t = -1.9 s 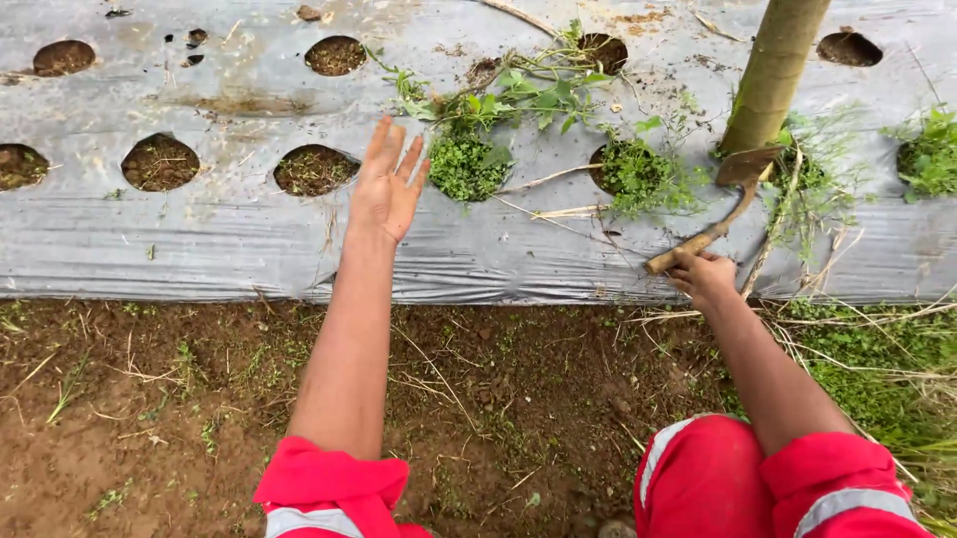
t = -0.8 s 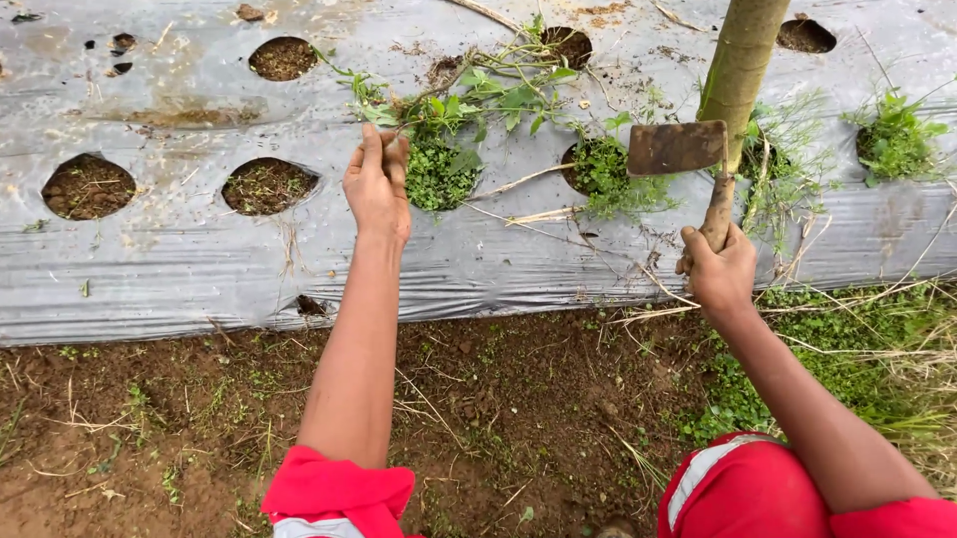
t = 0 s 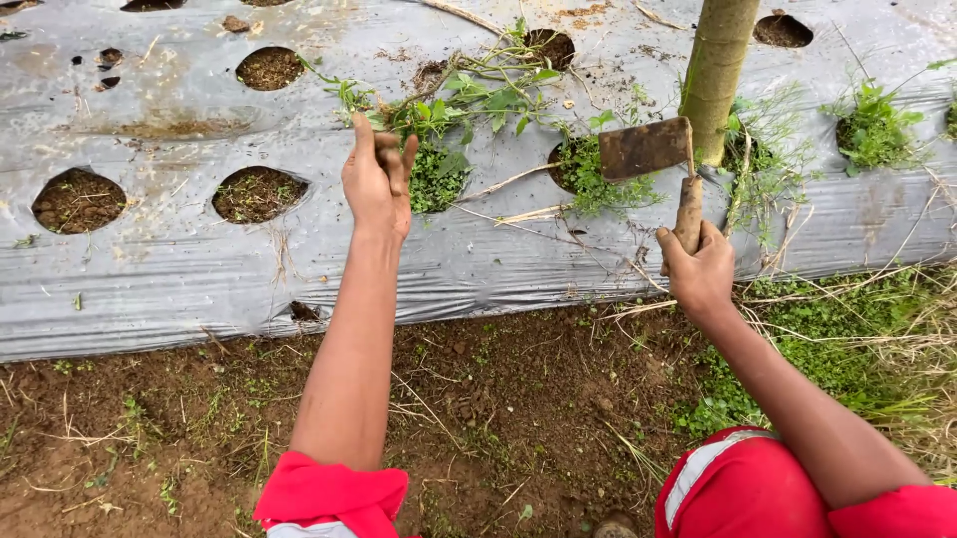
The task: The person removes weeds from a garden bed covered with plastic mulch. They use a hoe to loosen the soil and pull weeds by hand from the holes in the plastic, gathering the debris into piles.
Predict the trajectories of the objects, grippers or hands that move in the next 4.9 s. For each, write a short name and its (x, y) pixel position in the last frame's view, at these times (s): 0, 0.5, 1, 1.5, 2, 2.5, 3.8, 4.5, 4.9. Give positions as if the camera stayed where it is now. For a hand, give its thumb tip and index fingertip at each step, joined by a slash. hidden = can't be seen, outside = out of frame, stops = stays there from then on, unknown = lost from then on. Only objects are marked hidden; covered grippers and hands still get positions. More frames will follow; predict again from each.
small hand hoe with wooden handle: (682, 173) (669, 175) (655, 177) (636, 186) (621, 183) (530, 32) (494, 175) (78, 344) outside
bunch of broad-leaved weeds with roots: (476, 102) (476, 102) (476, 102) (476, 102) (476, 102) (476, 102) (492, 196) (155, 405) outside
left hand: (353, 121)/(394, 140) (364, 112)/(389, 113) (366, 120)/(355, 112) (353, 120)/(339, 110) (366, 128)/(357, 129) (430, 179)/(402, 166) (441, 187)/(454, 220) (40, 412)/(95, 431) outside
right hand: (660, 231)/(671, 246) (649, 236)/(659, 240) (641, 239)/(653, 250) (626, 248)/(639, 253) (610, 237)/(623, 252) (532, 60)/(529, 78) (500, 218)/(503, 231) (117, 426)/(140, 448) outside

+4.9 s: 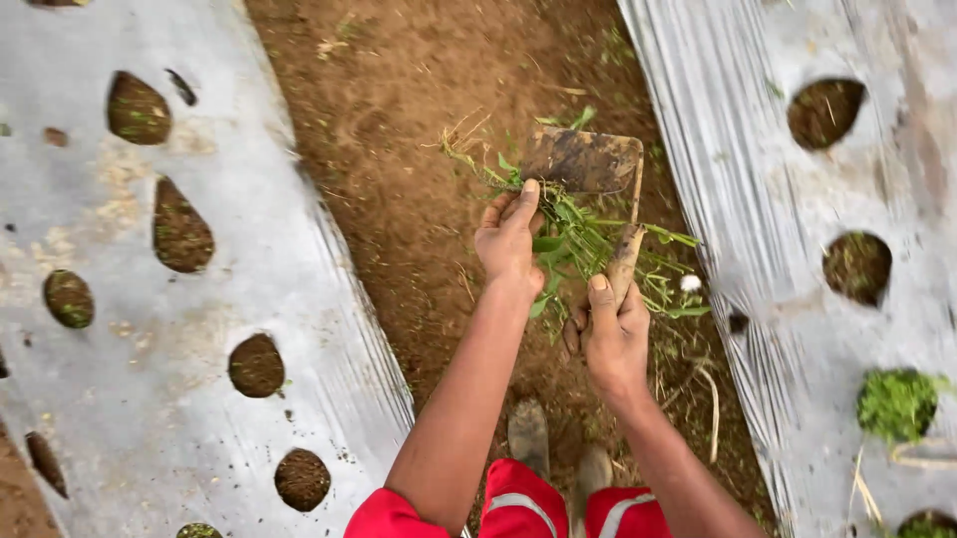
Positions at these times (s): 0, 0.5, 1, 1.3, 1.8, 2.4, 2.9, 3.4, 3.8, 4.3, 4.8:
small hand hoe with wooden handle: (619, 206) outside outside outside outside outside outside hidden hidden outside outside
bunch of broad-leaved weeds with roots: (565, 232) outside outside outside outside outside outside hidden hidden hidden hidden
left hand: (535, 186)/(514, 200) outside outside outside outside outside outside unknown
right hand: (604, 279)/(595, 298) outside outside outside outside outside outside unknown

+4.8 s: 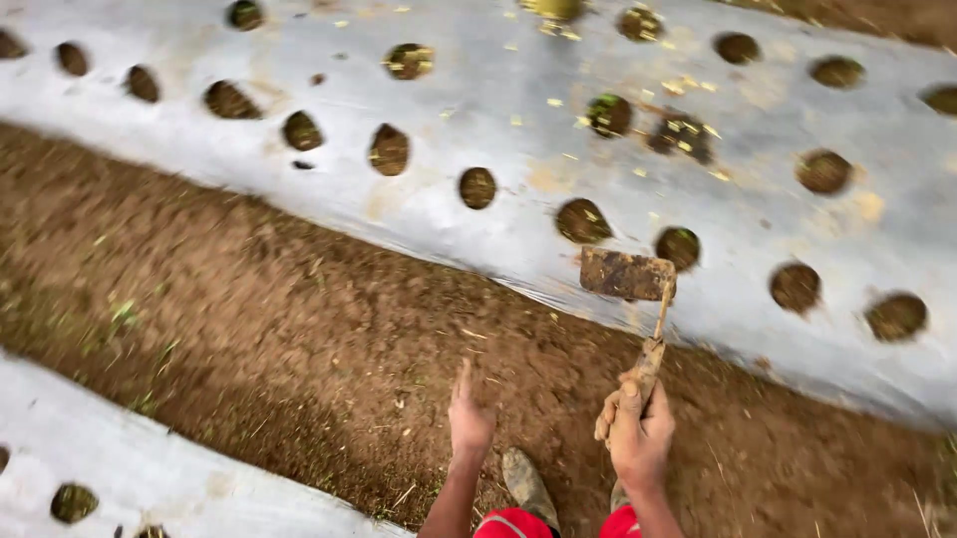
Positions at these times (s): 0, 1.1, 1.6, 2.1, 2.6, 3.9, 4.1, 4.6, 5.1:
small hand hoe with wooden handle: (649, 314) (312, 204) (207, 183) (43, 191) outside outside stops
left hand: (488, 410)/(463, 355) (306, 357)/(294, 360) (207, 329)/(219, 330) (49, 278)/(56, 287) outside outside outside outside outside
right hand: (630, 384)/(616, 384) (297, 232)/(310, 226) (175, 210)/(180, 206) outside/(2, 202) outside outside outside outside outside

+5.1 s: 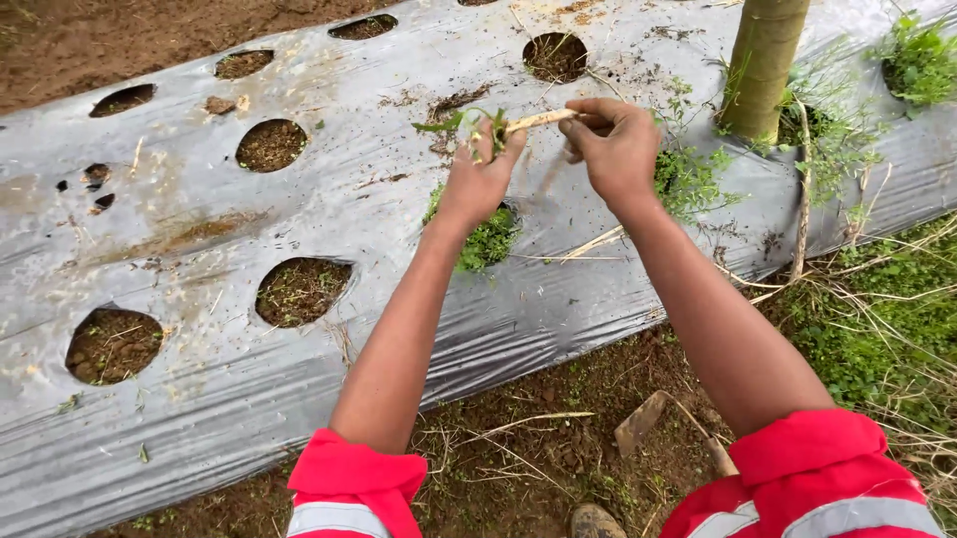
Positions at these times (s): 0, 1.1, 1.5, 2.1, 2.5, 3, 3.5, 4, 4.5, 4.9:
small bunch of green weed sprigs: (473, 129) (426, 162) (415, 199) (433, 201) (451, 187) (381, 147) (422, 177) (417, 180) (448, 177) (409, 176)
long pale dry stalk: (535, 120) (414, 189) (401, 217) (432, 227) (451, 210) (398, 149) (437, 182) (432, 183) (460, 183) (421, 218)
left hand: (522, 129)/(491, 112) (466, 184)/(439, 175) (445, 214)/(421, 221) (468, 217)/(445, 216) (497, 233)/(472, 190) (415, 142)/(398, 148) (441, 194)/(435, 184) (436, 199)/(422, 188) (476, 192)/(470, 183) (430, 180)/(431, 181)
right hand: (559, 124)/(564, 108) (539, 198)/(540, 192) (510, 245)/(524, 236) (508, 240)/(512, 241) (497, 201)/(498, 197) (491, 256)/(499, 235) (511, 212)/(511, 206) (522, 206)/(523, 205) (485, 211)/(477, 182) (495, 239)/(498, 223)

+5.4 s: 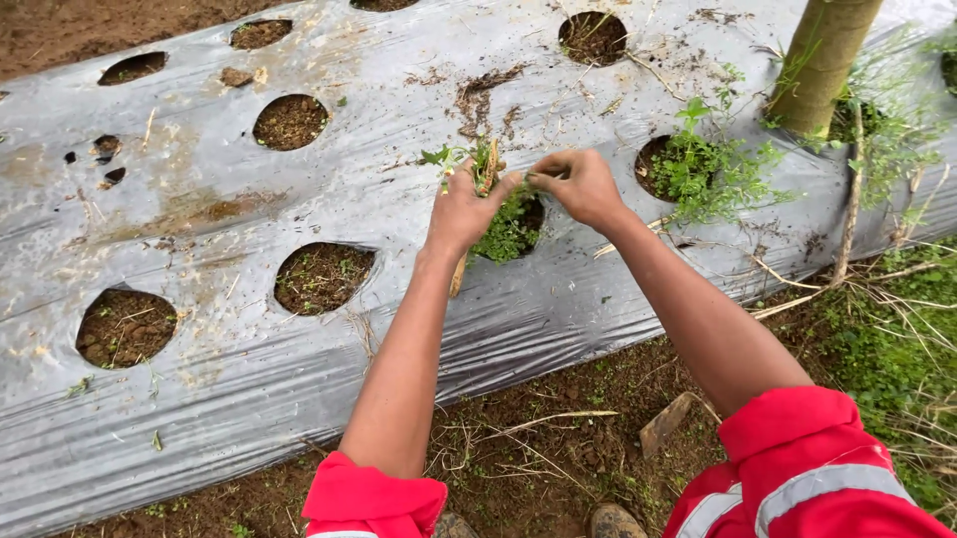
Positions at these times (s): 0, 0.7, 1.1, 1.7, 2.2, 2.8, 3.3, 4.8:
small bunch of green weed sprigs: (470, 161) (456, 160) (477, 182) (473, 160) (452, 137) (484, 170) (458, 169) (471, 176)
long pale dry stalk: (474, 206) (468, 172) (488, 190) (481, 172) (458, 187) (493, 182) (470, 181) (478, 185)
left hand: (519, 171)/(474, 168) (480, 176)/(461, 162) (498, 203)/(501, 202) (500, 178)/(489, 167) (477, 151)/(477, 154) (524, 209)/(483, 179) (486, 195)/(452, 162) (489, 206)/(471, 175)
right hand: (530, 180)/(528, 171) (521, 248)/(524, 242) (543, 221)/(549, 222) (527, 256)/(524, 236) (508, 248)/(509, 242) (519, 204)/(519, 203) (506, 253)/(501, 242) (490, 253)/(486, 239)

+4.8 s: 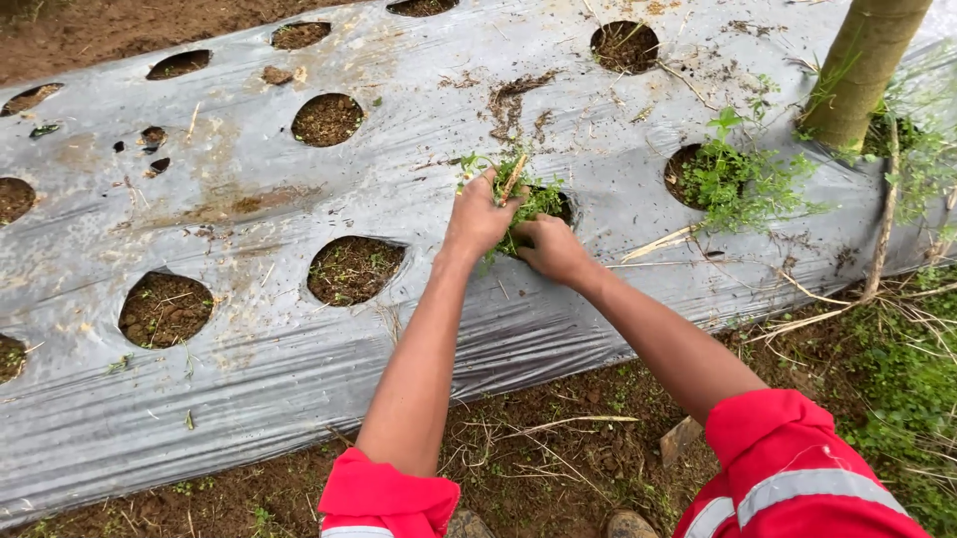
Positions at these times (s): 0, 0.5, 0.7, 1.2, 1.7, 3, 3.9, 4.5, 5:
small bunch of green weed sprigs: (504, 173) (501, 179) (511, 182) (474, 172) (488, 157) (499, 181) (477, 185) (490, 187) (473, 176)
long pale dry stalk: (510, 182) (507, 185) (517, 191) (470, 216) (493, 157) (481, 217) (465, 223) (475, 229) (468, 223)
left hand: (521, 204)/(503, 173) (534, 205)/(501, 184) (550, 198)/(504, 183) (503, 177)/(462, 159) (512, 170)/(496, 160) (529, 169)/(505, 203) (484, 169)/(452, 173) (511, 169)/(479, 181) (487, 167)/(447, 173)
right hand: (515, 252)/(511, 238) (542, 209)/(539, 207) (546, 212)/(541, 205) (524, 239)/(533, 230) (533, 204)/(535, 199) (558, 149)/(557, 144) (565, 221)/(562, 219) (540, 181)/(541, 177) (537, 212)/(532, 180)

